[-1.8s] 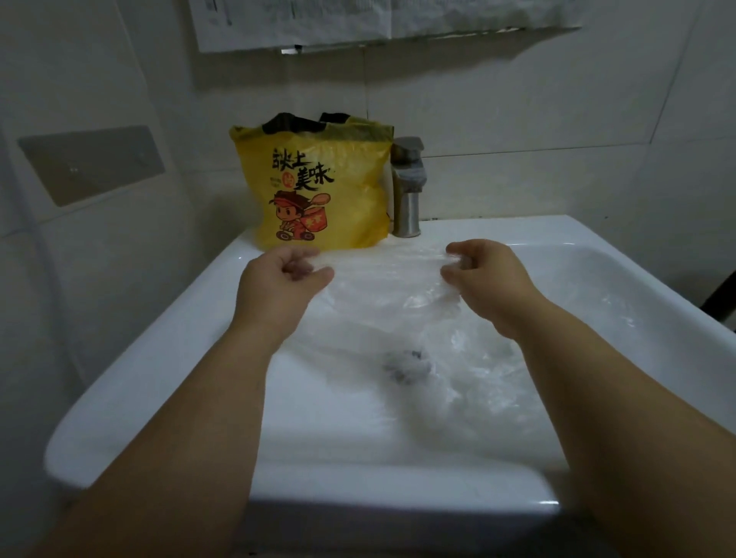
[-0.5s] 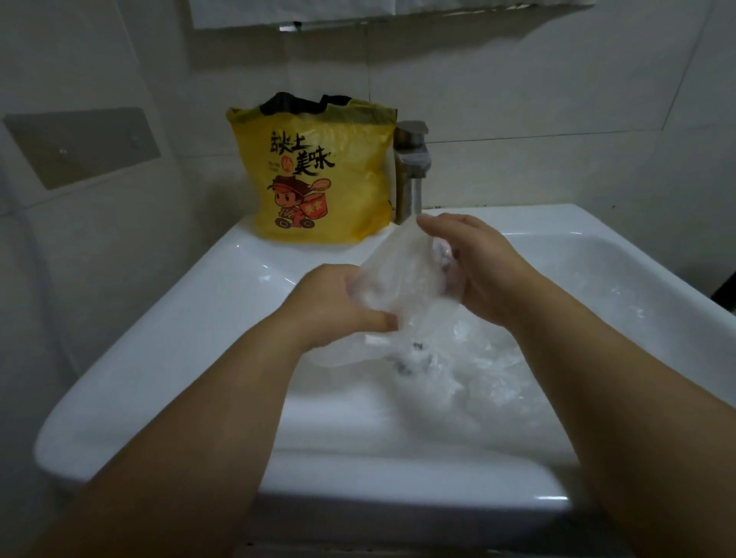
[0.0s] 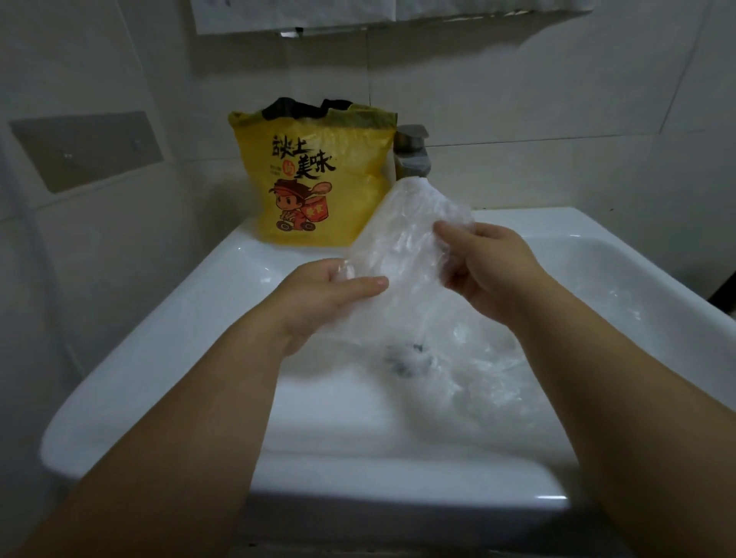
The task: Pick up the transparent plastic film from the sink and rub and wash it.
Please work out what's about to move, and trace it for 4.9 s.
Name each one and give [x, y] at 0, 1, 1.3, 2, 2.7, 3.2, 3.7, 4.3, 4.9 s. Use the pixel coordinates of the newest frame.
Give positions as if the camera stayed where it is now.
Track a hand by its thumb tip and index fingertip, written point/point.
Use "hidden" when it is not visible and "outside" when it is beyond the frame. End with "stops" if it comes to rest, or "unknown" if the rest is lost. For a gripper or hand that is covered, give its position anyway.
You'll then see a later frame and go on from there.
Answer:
transparent plastic film: [397, 262] [424, 234] [404, 282] [356, 279] [388, 261] [381, 301] [381, 249] [392, 264] [392, 284]
left hand: [398, 287]/[386, 280] [401, 317]/[403, 311] [411, 314]/[412, 301] [350, 279]/[356, 276] [381, 293]/[399, 259] [399, 266]/[408, 272] [353, 251]/[357, 243] [363, 275]/[380, 254] [352, 280]/[381, 276]
right hand: [432, 228]/[426, 235] [413, 210]/[388, 228] [411, 222]/[382, 244] [376, 303]/[353, 224] [391, 235]/[403, 243] [367, 282]/[377, 267] [399, 258]/[387, 250] [427, 281]/[419, 262] [403, 253]/[392, 265]

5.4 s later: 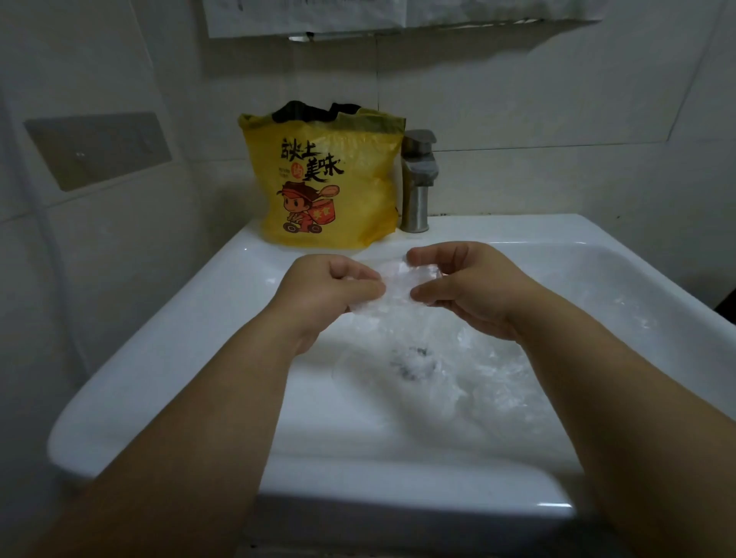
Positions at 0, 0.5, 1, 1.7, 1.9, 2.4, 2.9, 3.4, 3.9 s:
transparent plastic film: [398, 284] [393, 279] [395, 284] [397, 268] [398, 271] [400, 269] [397, 265] stops
left hand: [385, 289]/[383, 280] [378, 292]/[384, 258] [377, 282]/[389, 275] [372, 263]/[384, 258] [362, 264]/[376, 266] [387, 283]/[387, 270] [386, 254]/[380, 261] [382, 270]/[382, 230] [372, 265]/[377, 248]
right hand: [409, 298]/[398, 260] [407, 292]/[404, 242] [410, 277]/[401, 268] [417, 262]/[409, 254] [414, 235]/[400, 261] [411, 278]/[403, 252] [404, 256]/[405, 244] [403, 273]/[403, 234] [411, 260]/[405, 240]

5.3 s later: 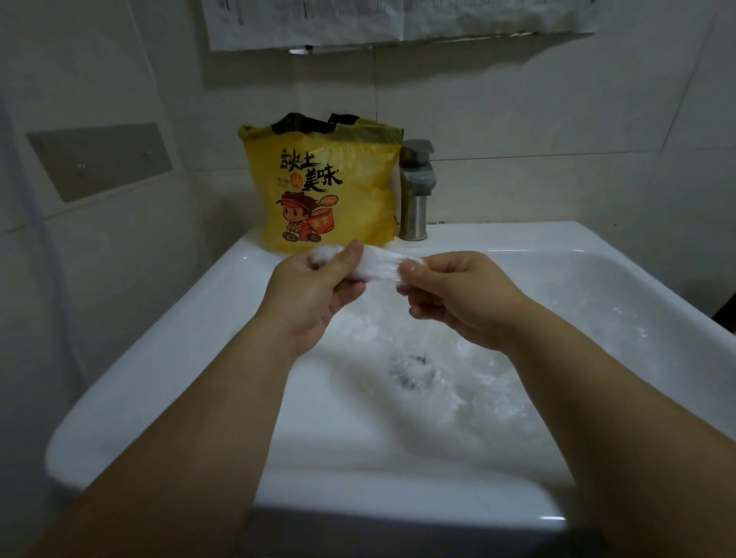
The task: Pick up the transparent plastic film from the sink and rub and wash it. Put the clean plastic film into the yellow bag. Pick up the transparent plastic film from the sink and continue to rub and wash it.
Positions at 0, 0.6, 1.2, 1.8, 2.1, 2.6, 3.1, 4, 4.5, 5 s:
transparent plastic film: [370, 263] [388, 266] [392, 271] [349, 270] [374, 266] [378, 230] [279, 68] hidden hidden hidden
left hand: [356, 240]/[359, 247] [365, 270]/[379, 255] [368, 268]/[373, 261] [417, 251]/[435, 271] [365, 241]/[365, 257] [340, 222]/[352, 220] [251, 48]/[250, 37] [305, 71]/[305, 107] [362, 119]/[375, 149] [422, 344]/[420, 348]
right hand: [397, 265]/[388, 279] [421, 268]/[411, 256] [414, 277]/[409, 258] [384, 284]/[368, 286] [398, 276]/[391, 281] [414, 234]/[402, 240] [382, 87]/[394, 77] [340, 131]/[343, 108] [414, 199]/[408, 200] [477, 406]/[473, 402]

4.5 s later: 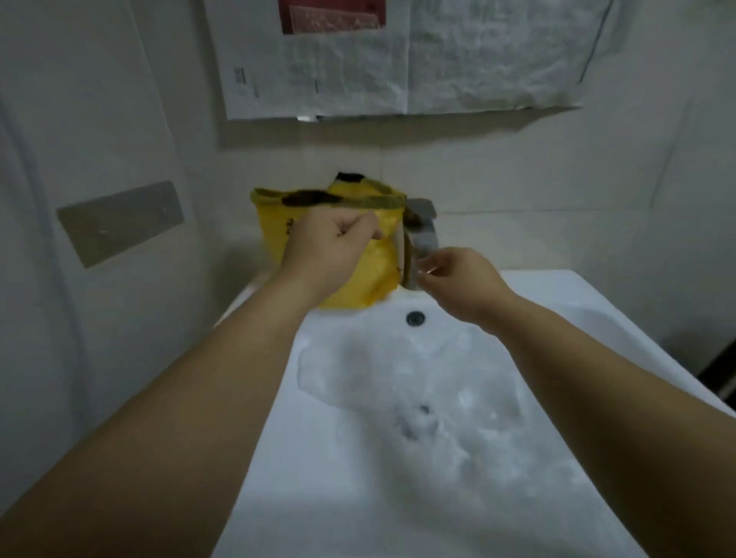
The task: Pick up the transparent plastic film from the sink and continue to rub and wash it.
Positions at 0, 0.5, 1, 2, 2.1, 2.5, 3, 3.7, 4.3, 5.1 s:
transparent plastic film: [495, 437] [490, 441] [483, 366] [418, 296] [405, 293] [419, 272] [409, 278] [400, 308] [384, 365] [420, 326]
left hand: [373, 207]/[385, 236] [429, 410]/[426, 412] [461, 385]/[447, 367] [387, 332]/[387, 331] [384, 333]/[383, 320] [419, 350]/[415, 332] [368, 315]/[384, 307] [342, 301]/[371, 292] [331, 321]/[350, 336] [377, 329]/[397, 339]
right hand: [420, 271]/[414, 269] [483, 471]/[478, 464] [479, 316]/[458, 335] [483, 310]/[487, 331] [471, 327]/[483, 355] [451, 338]/[449, 339] [471, 334]/[473, 301] [487, 392]/[442, 343] [462, 420]/[405, 412] [499, 298]/[495, 310]

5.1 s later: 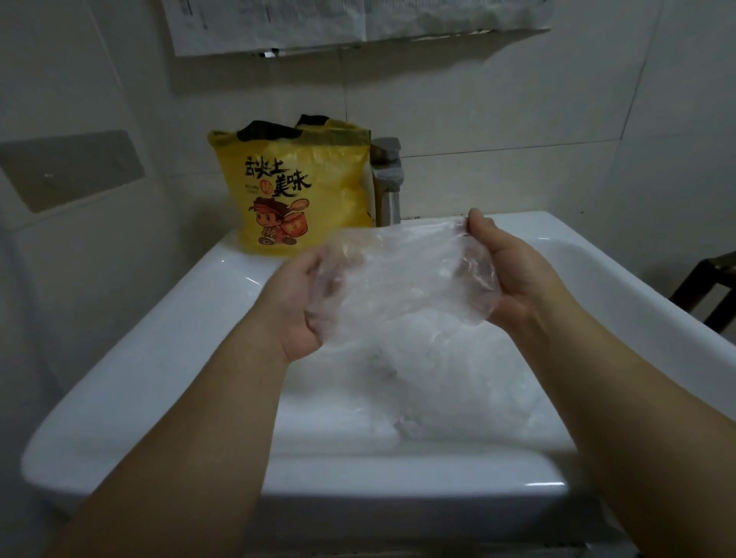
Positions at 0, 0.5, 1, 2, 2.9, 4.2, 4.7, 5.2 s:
transparent plastic film: [400, 280] [399, 323] [382, 277] [400, 277] [402, 263] [400, 320] [391, 344] [355, 302]
left hand: [339, 254]/[359, 262] [394, 271]/[397, 284] [323, 235]/[332, 251] [343, 248]/[350, 241] [384, 284]/[378, 283] [407, 309]/[406, 303] [395, 289]/[409, 292] [357, 290]/[368, 291]
right hand: [457, 208]/[452, 219] [452, 201]/[417, 241] [418, 247]/[405, 258] [449, 239]/[443, 243] [431, 219]/[412, 242] [402, 254]/[383, 264] [389, 280]/[393, 252] [362, 321]/[345, 301]

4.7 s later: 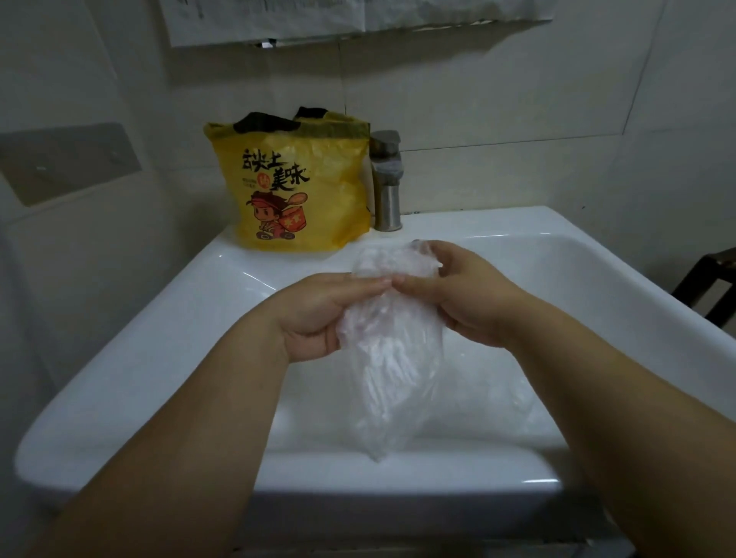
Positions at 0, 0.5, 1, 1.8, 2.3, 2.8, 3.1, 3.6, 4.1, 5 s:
transparent plastic film: [391, 339] [354, 297] [375, 277] [371, 260] [392, 269] [394, 267] [396, 273] [396, 295] [392, 271] [394, 274]
left hand: [394, 284]/[408, 287] [356, 285]/[367, 287] [374, 274]/[386, 255] [357, 238]/[374, 237] [379, 275]/[384, 269] [364, 277]/[376, 253] [364, 273]/[375, 264] [381, 265]/[381, 289] [386, 283]/[381, 258] [369, 279]/[378, 268]
right hand: [388, 274]/[393, 246] [361, 317]/[344, 296] [381, 247]/[373, 281] [359, 266]/[351, 277] [412, 277]/[397, 270] [418, 272]/[410, 257] [417, 270]/[407, 263] [409, 236]/[393, 275] [411, 287]/[404, 255] [417, 271]/[406, 272]

